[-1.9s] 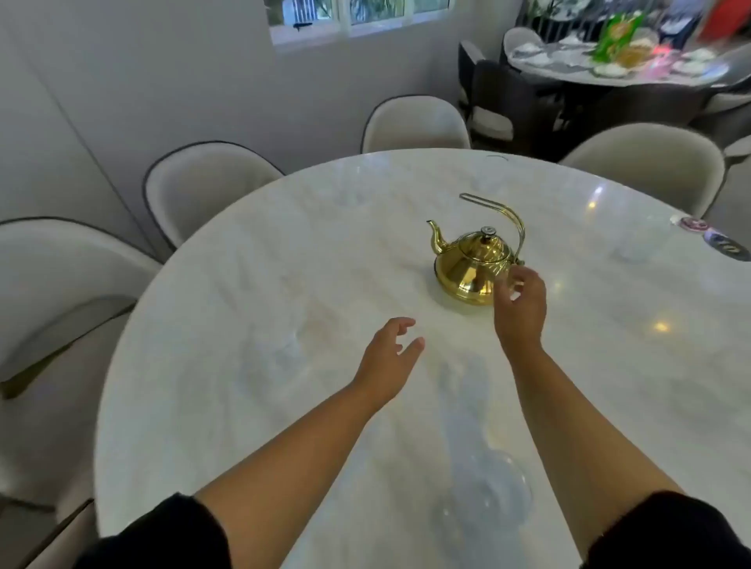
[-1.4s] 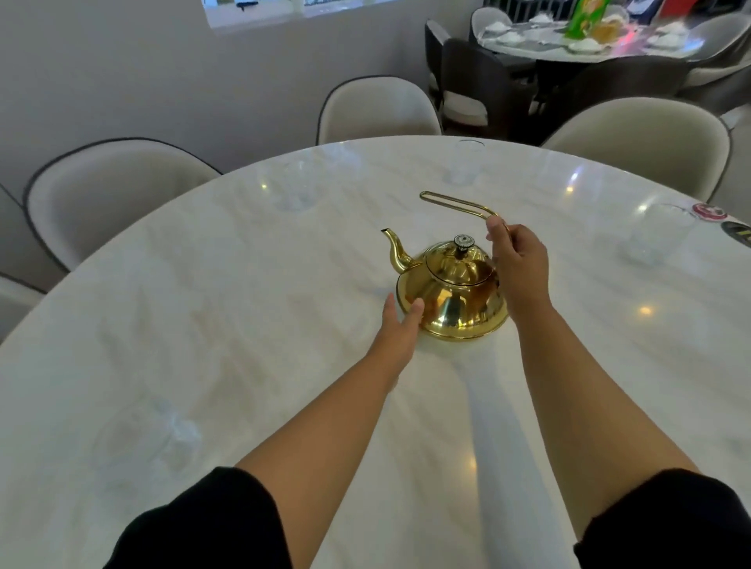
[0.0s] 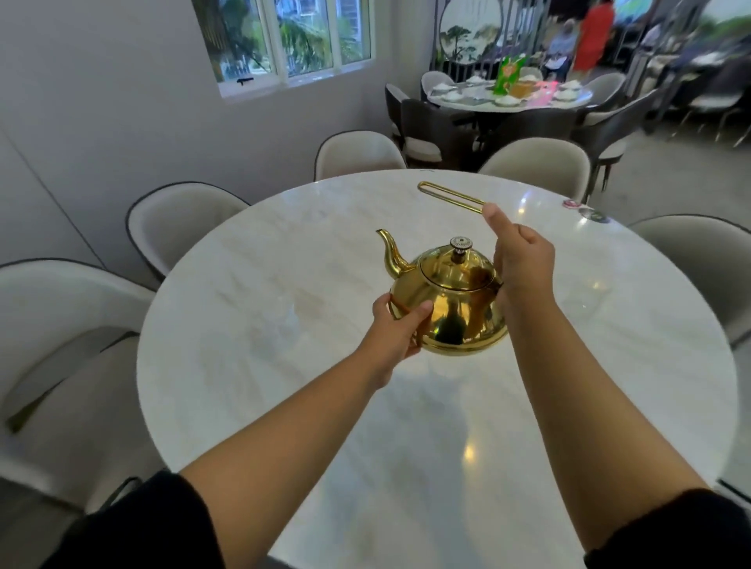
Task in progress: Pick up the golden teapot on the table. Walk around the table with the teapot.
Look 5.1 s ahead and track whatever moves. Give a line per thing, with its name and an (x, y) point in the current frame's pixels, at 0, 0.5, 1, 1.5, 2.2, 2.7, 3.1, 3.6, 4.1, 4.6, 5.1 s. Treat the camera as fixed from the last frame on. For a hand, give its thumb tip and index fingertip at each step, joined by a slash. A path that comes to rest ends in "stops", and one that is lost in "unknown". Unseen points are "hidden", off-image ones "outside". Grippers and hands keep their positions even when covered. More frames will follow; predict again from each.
golden teapot: (452, 297) (557, 420) (593, 444) (561, 418) (553, 406) (552, 404) (552, 403) (553, 401) (555, 401) (556, 400) (559, 406)
left hand: (431, 301)/(399, 290) (529, 427)/(474, 392) (606, 467)/(581, 384) (567, 457)/(562, 386) (556, 433)/(548, 374) (556, 430)/(544, 370) (554, 428)/(542, 368) (554, 426)/(541, 367) (554, 426)/(542, 367) (556, 425)/(542, 366) (562, 430)/(550, 372)
right hand: (487, 204)/(499, 248) (608, 322)/(631, 376) (604, 356)/(625, 396) (547, 339)/(578, 372) (518, 326)/(555, 357) (512, 322)/(558, 352) (506, 322)/(546, 350) (504, 321)/(546, 348) (505, 319)/(546, 348) (506, 319)/(551, 349) (529, 324)/(576, 356)

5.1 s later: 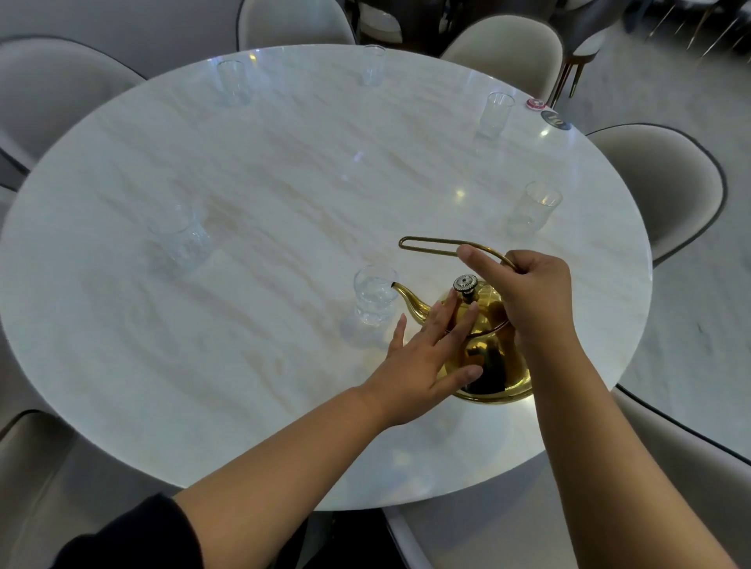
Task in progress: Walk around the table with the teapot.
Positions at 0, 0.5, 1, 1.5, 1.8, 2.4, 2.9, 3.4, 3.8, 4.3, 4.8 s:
golden teapot: (481, 339) (483, 379) (436, 513) outside outside hidden hidden hidden hidden outside outside
left hand: (481, 362)/(478, 300) (483, 408)/(486, 341) (449, 540)/(433, 452) outside outside unknown
right hand: (460, 246)/(507, 284) (518, 310)/(549, 338) (453, 419)/(504, 447) outside outside unknown

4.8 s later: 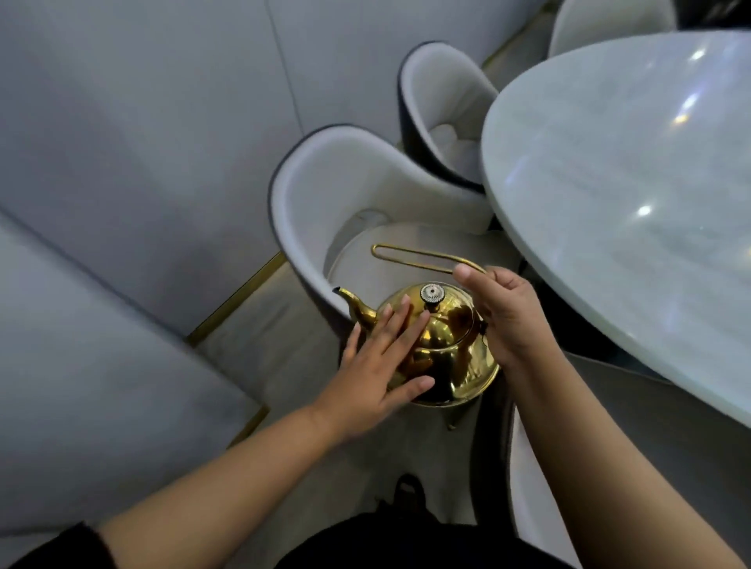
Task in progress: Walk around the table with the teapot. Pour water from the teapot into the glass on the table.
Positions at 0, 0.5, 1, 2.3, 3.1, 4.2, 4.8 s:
golden teapot: (435, 345) (520, 253) (646, 257) outside outside outside outside
left hand: (432, 377)/(428, 310) (505, 278)/(528, 234) (625, 275)/(666, 244) outside outside outside outside
right hand: (455, 271)/(487, 294) (563, 200)/(590, 228) (741, 208)/outside outside outside outside outside

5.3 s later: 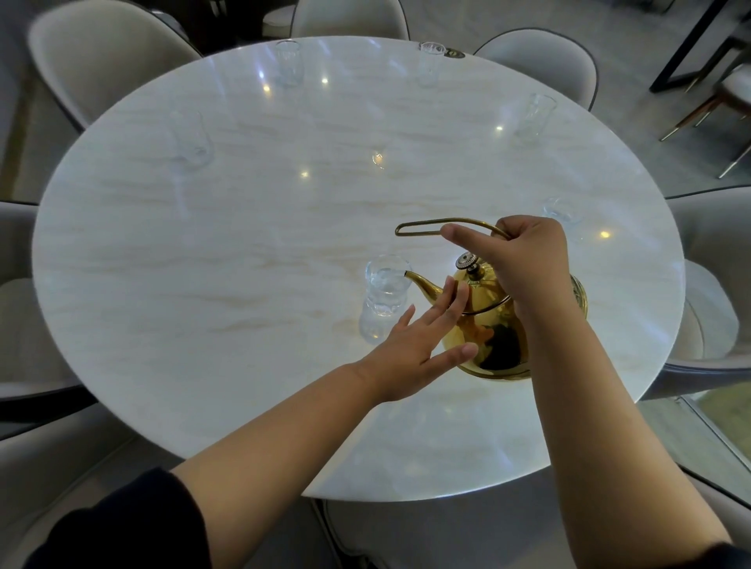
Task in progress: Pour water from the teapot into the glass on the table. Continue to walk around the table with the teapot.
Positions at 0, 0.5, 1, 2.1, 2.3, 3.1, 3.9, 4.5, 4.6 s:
golden teapot: (498, 319) (495, 344) (477, 421) outside hidden hidden hidden hidden hidden
left hand: (477, 345)/(471, 283) (484, 365)/(482, 303) (480, 450)/(472, 370) outside outside unknown
right hand: (444, 223)/(501, 254) (501, 253)/(560, 294) (518, 336)/(555, 400) unknown

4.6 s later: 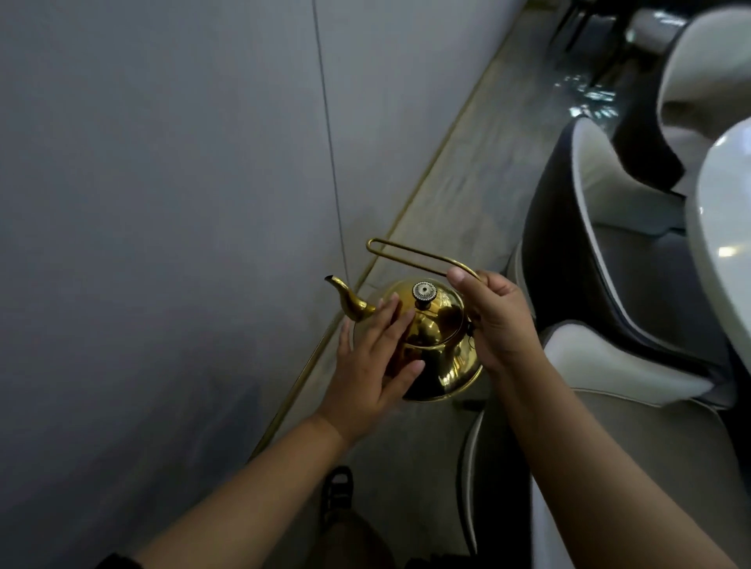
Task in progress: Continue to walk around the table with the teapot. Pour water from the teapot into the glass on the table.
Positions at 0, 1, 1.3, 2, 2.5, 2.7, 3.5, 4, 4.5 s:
golden teapot: (422, 343) (494, 161) (503, 110) (573, 33) (638, 15) (670, 15) outside outside outside
left hand: (420, 353)/(412, 301) (488, 165)/(501, 148) (496, 121)/(509, 105) (565, 48)/(575, 39) (622, 30)/(647, 25) (654, 30)/(683, 26) outside outside outside
right hand: (438, 276)/(464, 294) (528, 113)/(538, 137) (535, 68)/(542, 88) outside/(607, 15) outside/(674, 1) outside/(710, 8) outside outside outside

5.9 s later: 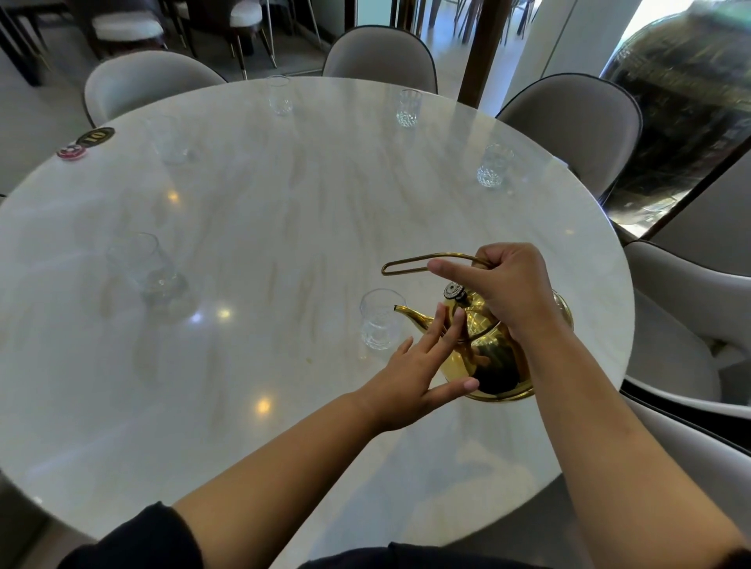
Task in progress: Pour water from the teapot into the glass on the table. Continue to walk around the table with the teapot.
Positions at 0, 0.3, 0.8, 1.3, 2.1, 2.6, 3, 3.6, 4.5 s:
golden teapot: (490, 344) (493, 342) (497, 342) (496, 342) (496, 341) (493, 355) (501, 379) (550, 546) hidden
left hand: (478, 379)/(466, 307) (478, 377)/(466, 306) (477, 376)/(465, 307) (476, 375)/(464, 308) (476, 373)/(464, 306) (484, 381)/(479, 317) (505, 406)/(499, 341) (554, 567)/(527, 469) unknown
right hand: (433, 258)/(480, 286) (427, 257)/(479, 283) (422, 261)/(479, 284) (419, 262)/(477, 284) (422, 261)/(479, 284) (462, 266)/(512, 296) (530, 307)/(567, 342) (619, 498)/(617, 481) unknown

